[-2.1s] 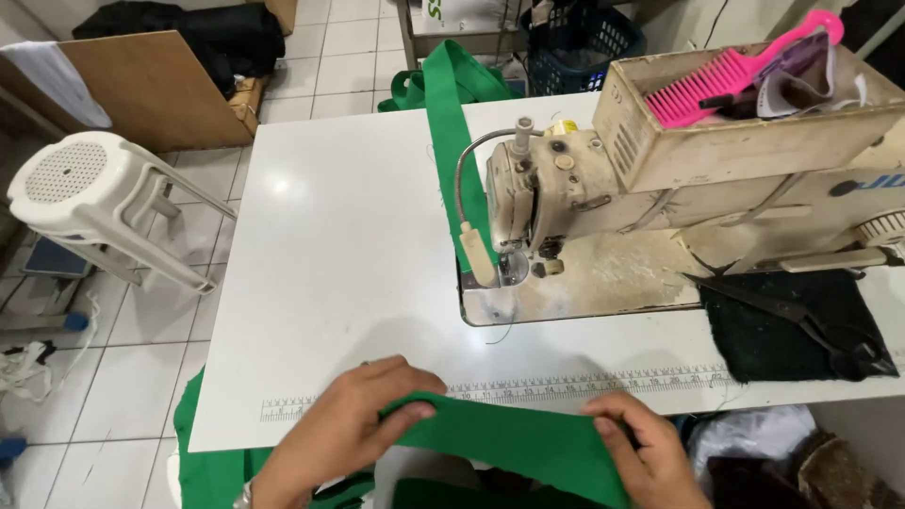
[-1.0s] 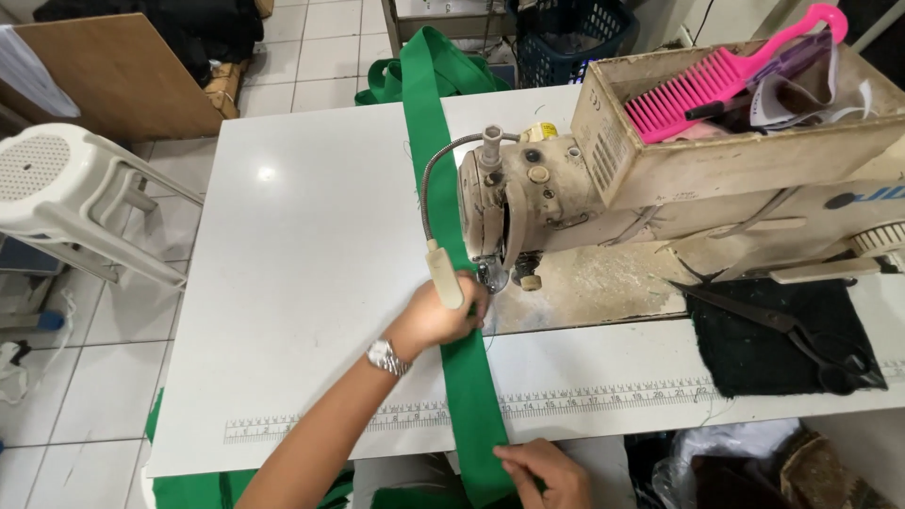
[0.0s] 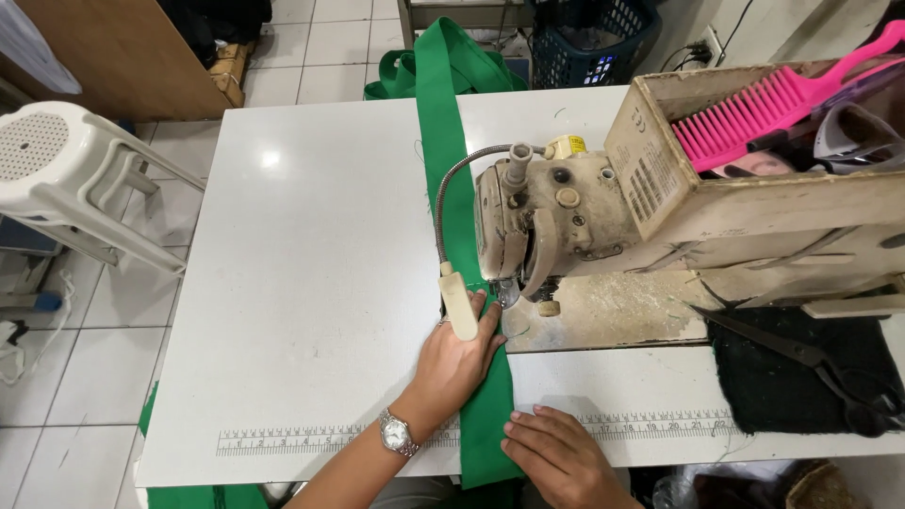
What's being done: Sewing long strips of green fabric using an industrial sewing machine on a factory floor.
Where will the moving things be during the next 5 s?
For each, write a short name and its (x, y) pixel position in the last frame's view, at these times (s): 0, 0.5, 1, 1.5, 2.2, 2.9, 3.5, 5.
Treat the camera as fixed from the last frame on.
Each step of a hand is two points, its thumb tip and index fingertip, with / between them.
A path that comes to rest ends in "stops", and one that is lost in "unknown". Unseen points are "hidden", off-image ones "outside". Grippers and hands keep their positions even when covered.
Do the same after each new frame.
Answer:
green fabric strip: (486, 403) (476, 375) (492, 411) (493, 383) (473, 373) (476, 376) (494, 391) (490, 368)
left hand: (502, 336)/(497, 305) (474, 291)/(478, 257) (499, 354)/(501, 345) (491, 336)/(489, 327) (530, 470)/(509, 468) (508, 457)/(517, 428) (489, 352)/(489, 316) (458, 285)/(446, 252)
right hand: (513, 457)/(504, 447) (500, 388)/(489, 379) (509, 390)/(501, 386) (511, 353)/(501, 350) (517, 334)/(495, 316) (516, 474)/(511, 462) (510, 362)/(497, 352) unknown

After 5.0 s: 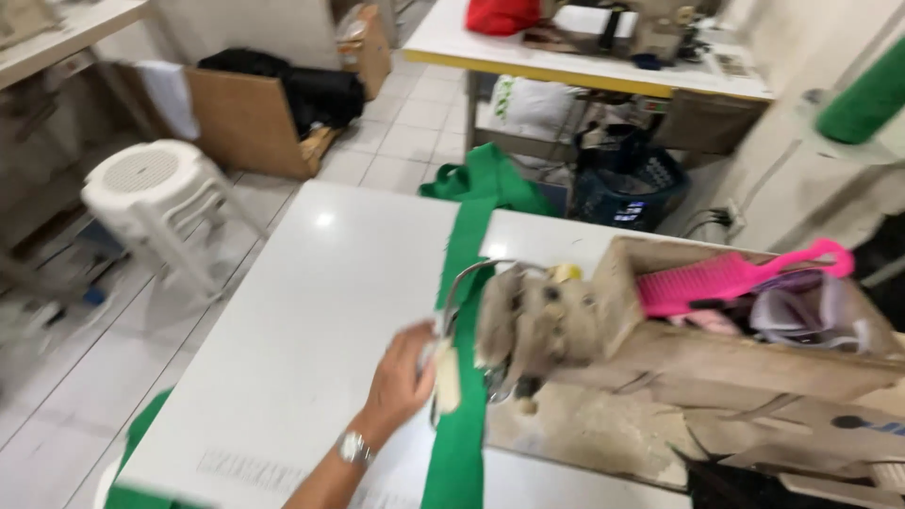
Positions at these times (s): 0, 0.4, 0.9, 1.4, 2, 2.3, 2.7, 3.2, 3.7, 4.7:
green fabric strip: (458, 431) (458, 431) (458, 431) (458, 431) (432, 497) (427, 475) (436, 462) (445, 431) (450, 416) (449, 436)
left hand: (442, 362)/(439, 331) outside unknown

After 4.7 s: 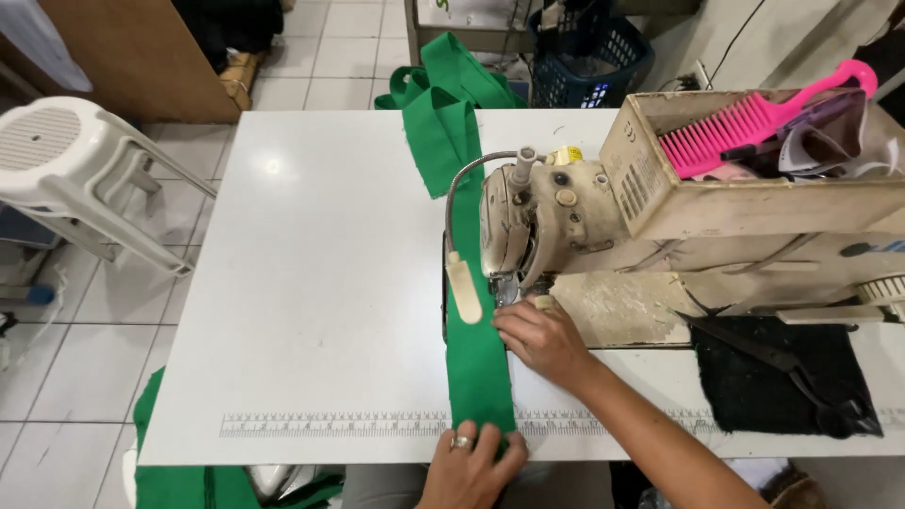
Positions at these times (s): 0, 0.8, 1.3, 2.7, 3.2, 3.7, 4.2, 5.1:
green fabric strip: (477, 351) (473, 340) (476, 313) (474, 339) (479, 307) (475, 327) (466, 326) (472, 313)
left hand: (512, 454)/(506, 438) (507, 463)/(509, 433) (504, 381)/(498, 345) (514, 437)/(512, 411) (501, 362)/(494, 335) (473, 312)/(479, 308) (480, 460)/(481, 452) (500, 397)/(500, 368)
right hand: (500, 329)/(493, 321) (508, 439)/(505, 426) (496, 374)/(500, 371) (513, 442)/(504, 421) (503, 366)/(500, 366) (503, 328)/(491, 312) (500, 333)/(481, 318) (504, 413)/(499, 405)

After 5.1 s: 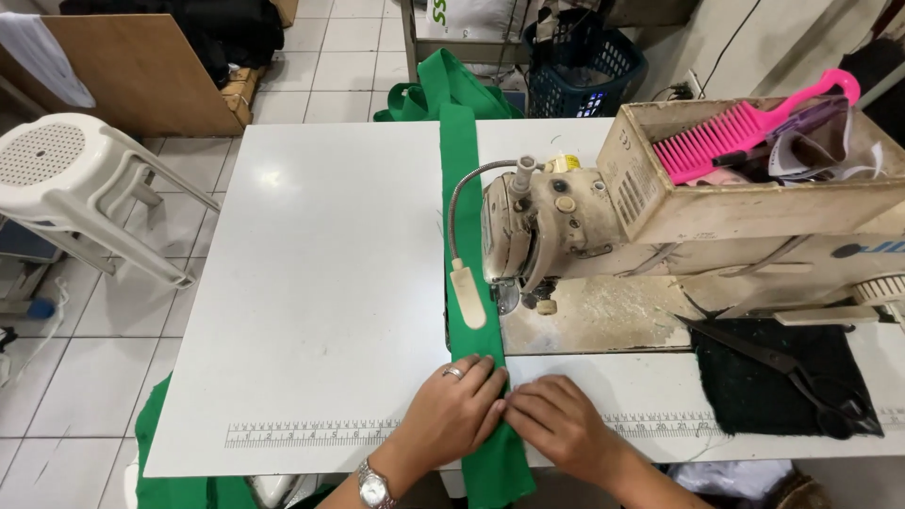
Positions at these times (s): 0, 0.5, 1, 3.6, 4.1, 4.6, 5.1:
green fabric strip: (478, 318) (469, 258) (466, 234) (470, 178) stops
green fabric strip: hidden hidden hidden (130, 508) outside outside outside
left hand: (507, 401)/(507, 373) (484, 342)/(485, 323) (494, 368)/(497, 373) outside outside/(398, 501) outside outside
right hand: (513, 417)/(507, 409) (501, 348)/(496, 344) (505, 324)/(494, 307) unknown

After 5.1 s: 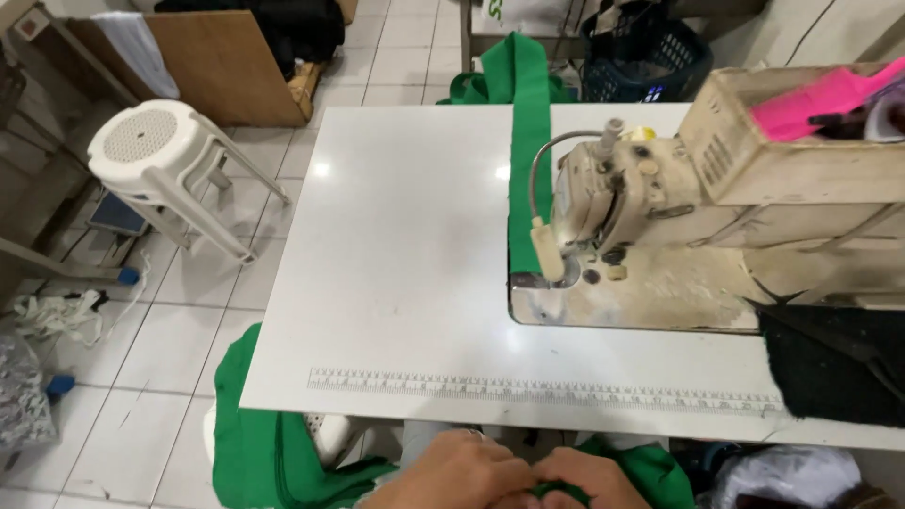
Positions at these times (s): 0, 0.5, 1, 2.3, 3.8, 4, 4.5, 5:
green fabric strip: (566, 489) (564, 440) (533, 377) (549, 343) (563, 314) (552, 298) (555, 333) (546, 327)
left hand: (535, 496)/(510, 494) (520, 410)/(532, 394) (532, 314)/(530, 313) (538, 267)/(543, 243) (604, 409)/(599, 379) (589, 376)/(580, 340) (571, 316)/(555, 296) (594, 430)/(586, 401)
right hand: (546, 481)/(534, 477) (596, 456)/(597, 418) (564, 405)/(551, 385) (571, 314)/(561, 312) (595, 396)/(584, 376) (578, 389)/(576, 378) (563, 327)/(562, 317) (564, 305)/(552, 284)

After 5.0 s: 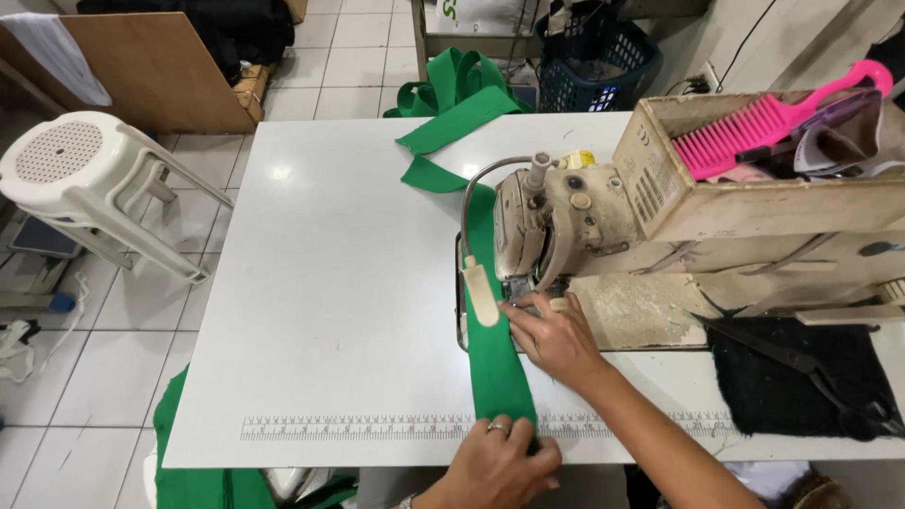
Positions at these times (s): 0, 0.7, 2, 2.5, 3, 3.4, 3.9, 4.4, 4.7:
green fabric strip: (495, 353) (495, 346) (487, 348) (496, 344) (493, 313) (489, 334) (490, 347) (488, 344) (489, 324)
left hand: (546, 462)/(536, 434) (544, 460)/(536, 433) (543, 458)/(523, 458) (557, 482)/(536, 454) (516, 375)/(512, 349) (508, 331)/(499, 308) (508, 464)/(514, 464) (541, 486)/(525, 458) (522, 411)/(513, 369)
right hand: (514, 327)/(501, 305) (527, 427)/(525, 414) (515, 330)/(502, 317) (542, 454)/(524, 427) (509, 364)/(522, 371) (507, 323)/(512, 328) (516, 322)/(504, 310) (524, 459)/(519, 441) (512, 417)/(514, 408)

